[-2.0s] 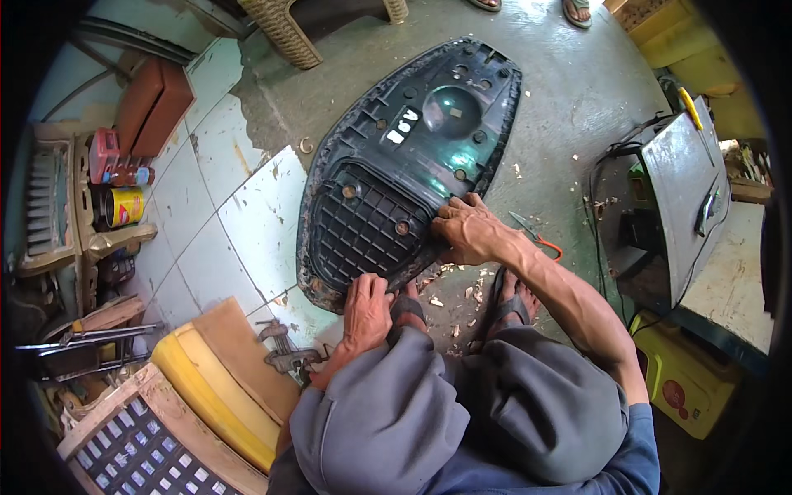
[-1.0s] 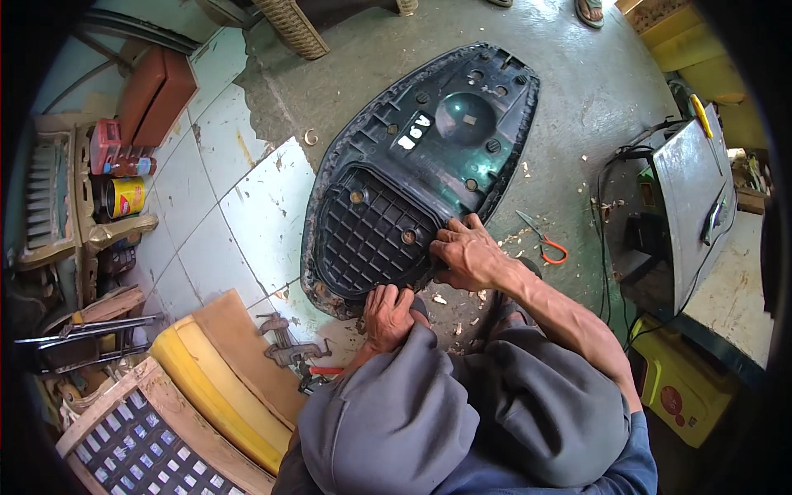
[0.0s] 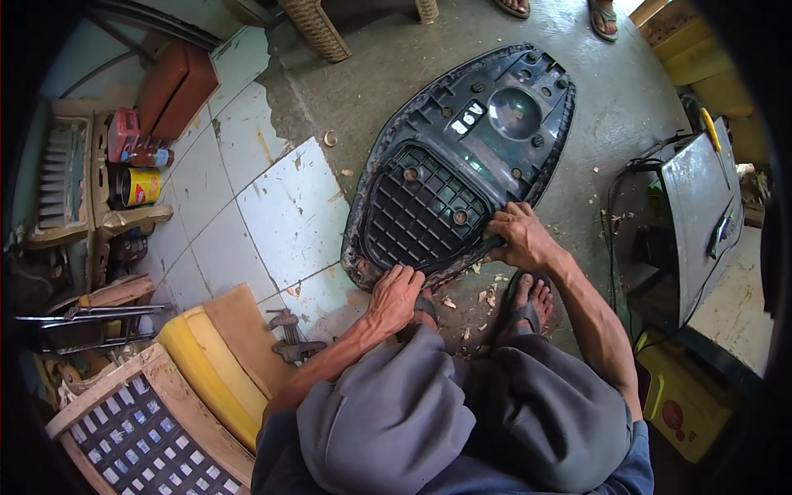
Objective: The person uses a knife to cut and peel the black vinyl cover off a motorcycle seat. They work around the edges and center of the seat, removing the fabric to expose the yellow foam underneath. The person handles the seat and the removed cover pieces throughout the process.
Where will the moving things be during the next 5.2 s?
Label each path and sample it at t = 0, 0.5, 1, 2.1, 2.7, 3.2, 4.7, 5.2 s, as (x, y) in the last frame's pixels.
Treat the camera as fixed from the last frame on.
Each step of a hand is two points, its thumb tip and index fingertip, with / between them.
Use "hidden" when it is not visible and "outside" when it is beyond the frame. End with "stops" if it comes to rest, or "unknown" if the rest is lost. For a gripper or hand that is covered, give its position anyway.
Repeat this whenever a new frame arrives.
black motorcycle seat: (458, 166) (434, 176) (411, 184) (420, 195) (428, 193) (421, 190) (416, 196) (415, 180)
orange-handled scissors: (553, 246) (553, 246) (551, 240) (545, 185) (547, 177) (547, 180) (536, 177) (540, 182)
left hand: (427, 305)/(419, 283) (325, 297)/(331, 288) (336, 115)/(319, 114) (339, 178)/(331, 154) (335, 192)/(335, 175) (333, 182)/(327, 162) (334, 181)/(331, 157) (336, 166)/(330, 139)
right hand: (491, 262)/(490, 238) (462, 277)/(452, 251) (550, 252)/(555, 228) (550, 190)/(552, 185) (556, 186)/(556, 188) (554, 190)/(549, 190) (541, 178)/(543, 177) (544, 187)/(541, 187)

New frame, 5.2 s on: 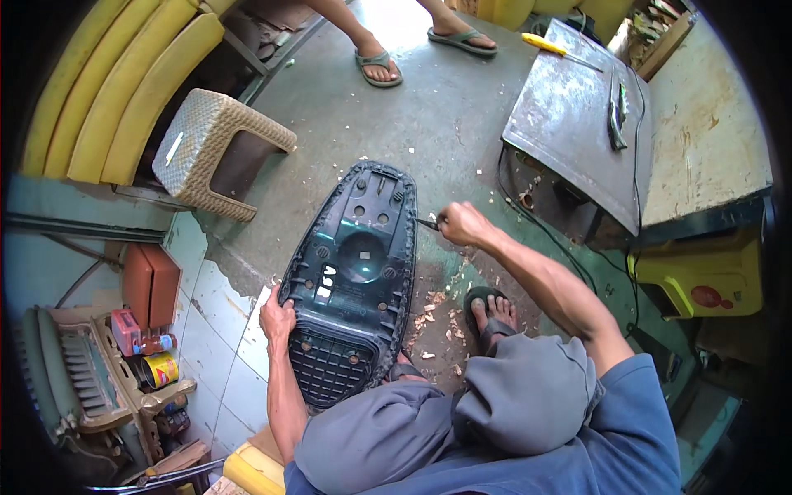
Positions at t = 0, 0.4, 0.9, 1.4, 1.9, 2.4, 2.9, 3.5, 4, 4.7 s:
orange-handled scissors: (434, 225) (429, 227) (433, 238) (425, 224) (430, 232) (430, 232) (426, 234) (427, 229) (431, 241) (426, 243)
right hand: (443, 225)/(443, 225) (437, 224)/(440, 223) (439, 241)/(437, 235) (438, 228)/(443, 228) (436, 230)/(434, 226) (443, 229)/(449, 235) (436, 240)/(433, 235) (432, 222)/(436, 225) (439, 239)/(437, 237) (439, 239)/(439, 244)

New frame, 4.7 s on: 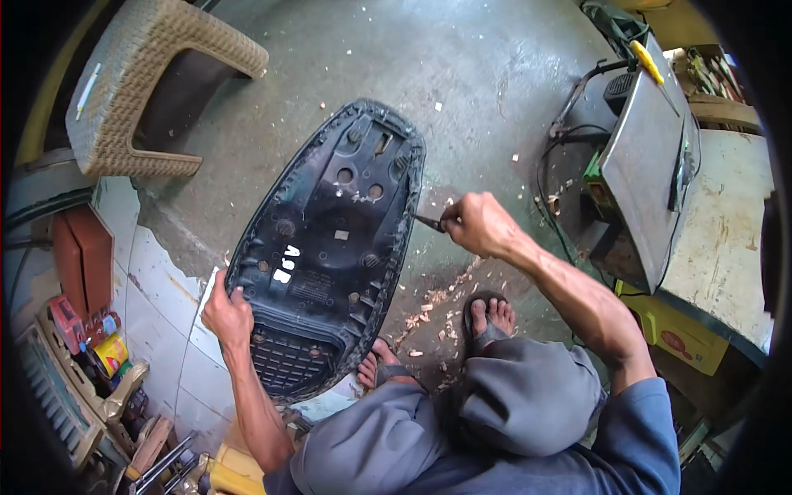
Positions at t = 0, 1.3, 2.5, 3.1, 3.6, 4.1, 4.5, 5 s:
orange-handled scissors: (437, 225) (420, 228) (429, 231) (428, 231) (430, 235) (423, 227) (424, 226) (422, 239)
right hand: (456, 226)/(452, 229) (438, 250)/(433, 241) (440, 238)/(443, 243) (443, 236)/(439, 234) (446, 239)/(442, 237) (439, 233)/(436, 229) (438, 232)/(432, 225) (434, 249)/(434, 247)

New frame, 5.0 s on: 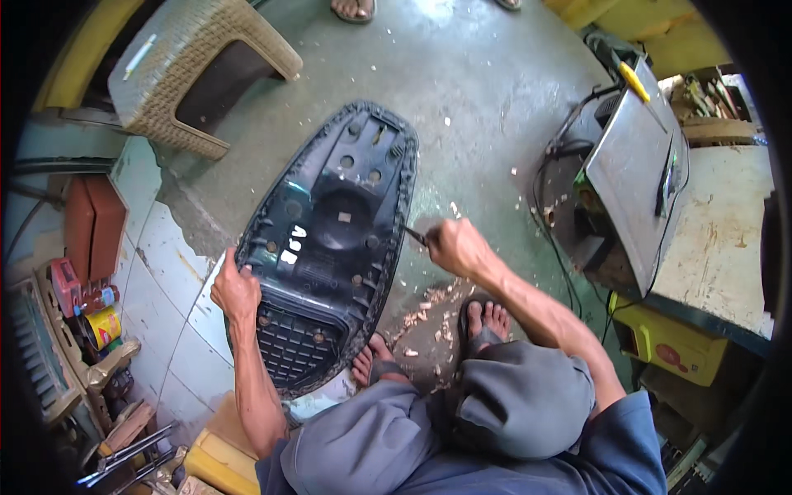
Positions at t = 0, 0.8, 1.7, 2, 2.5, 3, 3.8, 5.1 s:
orange-handled scissors: (423, 239) (421, 245) (415, 243) (422, 240) (419, 246) (415, 252) (414, 247) (415, 256)
left hand: (245, 270)/(230, 248) (242, 265)/(229, 244) (236, 252)/(220, 227) (239, 260)/(223, 236) (237, 252)/(224, 230) (243, 263)/(228, 243) (237, 260)/(224, 238) (242, 264)/(227, 242)
right hand: (434, 248)/(433, 248) (433, 251)/(431, 248) (428, 245)/(421, 237) (434, 239)/(430, 240) (434, 247)/(428, 243) (430, 253)/(430, 254) (423, 248)/(420, 244) (431, 252)/(435, 253)

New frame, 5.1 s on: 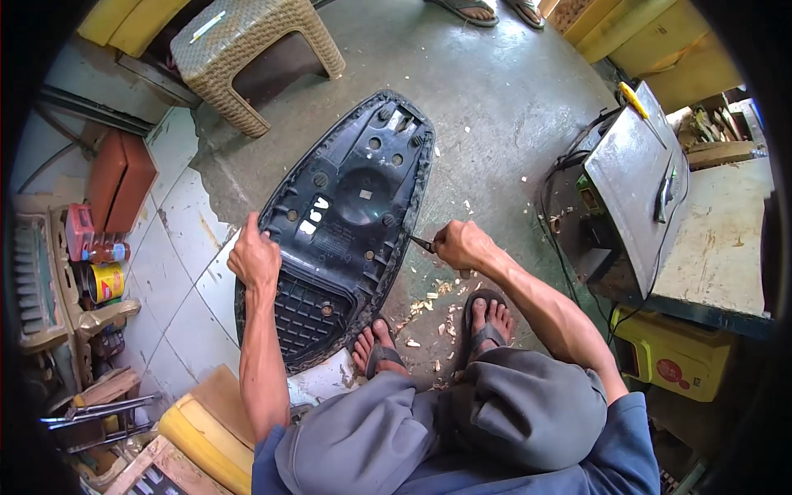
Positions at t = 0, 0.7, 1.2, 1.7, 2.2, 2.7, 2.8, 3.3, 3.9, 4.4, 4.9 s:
black motorcycle seat: (343, 226) (334, 223) (337, 227) (323, 226) (332, 205) (329, 193) (328, 195) (318, 212) (337, 252) (342, 245) (335, 240)
orange-handled scissors: (428, 245) (423, 244) (414, 242) (449, 261) (516, 249) (527, 259) stops
small blue-black vinyl scrap: hidden hidden hidden hidden hidden hidden hidden hidden (464, 245) (549, 293) (600, 324)
left hand: (266, 235)/(256, 212) (258, 226)/(249, 203) (259, 225)/(249, 204) (391, 235)/(377, 223) (334, 168)/(328, 172) (298, 74)/(309, 83) (292, 83)/(308, 90) (258, 126)/(274, 120) (265, 299)/(266, 294) (411, 239)/(409, 215) (388, 221)/(384, 201)
right hand: (442, 246)/(446, 249) (434, 247)/(432, 250) (422, 257)/(423, 248) (456, 269)/(452, 262) (503, 266)/(513, 246) (427, 290)/(421, 272) (418, 303)/(408, 280) (409, 300)/(400, 292) (476, 243)/(468, 233) (451, 249)/(450, 222) (594, 321)/(606, 308)

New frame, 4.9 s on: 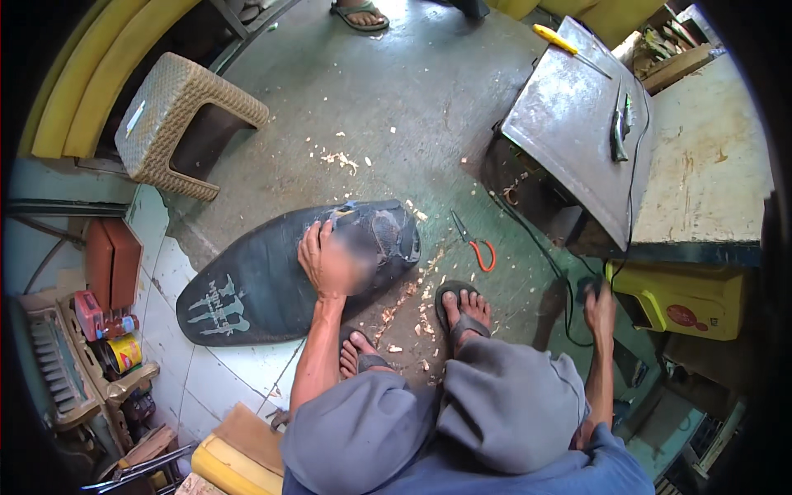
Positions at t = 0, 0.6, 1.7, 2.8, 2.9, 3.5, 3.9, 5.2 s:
black motorcycle seat: (295, 270) (290, 277) (309, 272) (362, 237) (362, 236) (363, 231) (358, 221) (338, 219)
small blue-black vinyl scrap: (589, 287) (565, 316) (565, 316) (565, 316) (565, 316) hidden hidden hidden
left hand: (338, 240)/(329, 222) (294, 215)/(306, 230) (186, 334)/(209, 346) (284, 236)/(292, 238) (285, 238)/(288, 240) (330, 158)/(317, 156) (303, 145)/(310, 165) (416, 330)/(419, 314)
right hand: (582, 284)/(594, 267) (401, 273)/(394, 245) (367, 246)/(359, 220) (427, 204)/(429, 208) (431, 200)/(432, 204) (358, 148)/(363, 144) (355, 121)/(363, 129) (372, 157)/(368, 168)

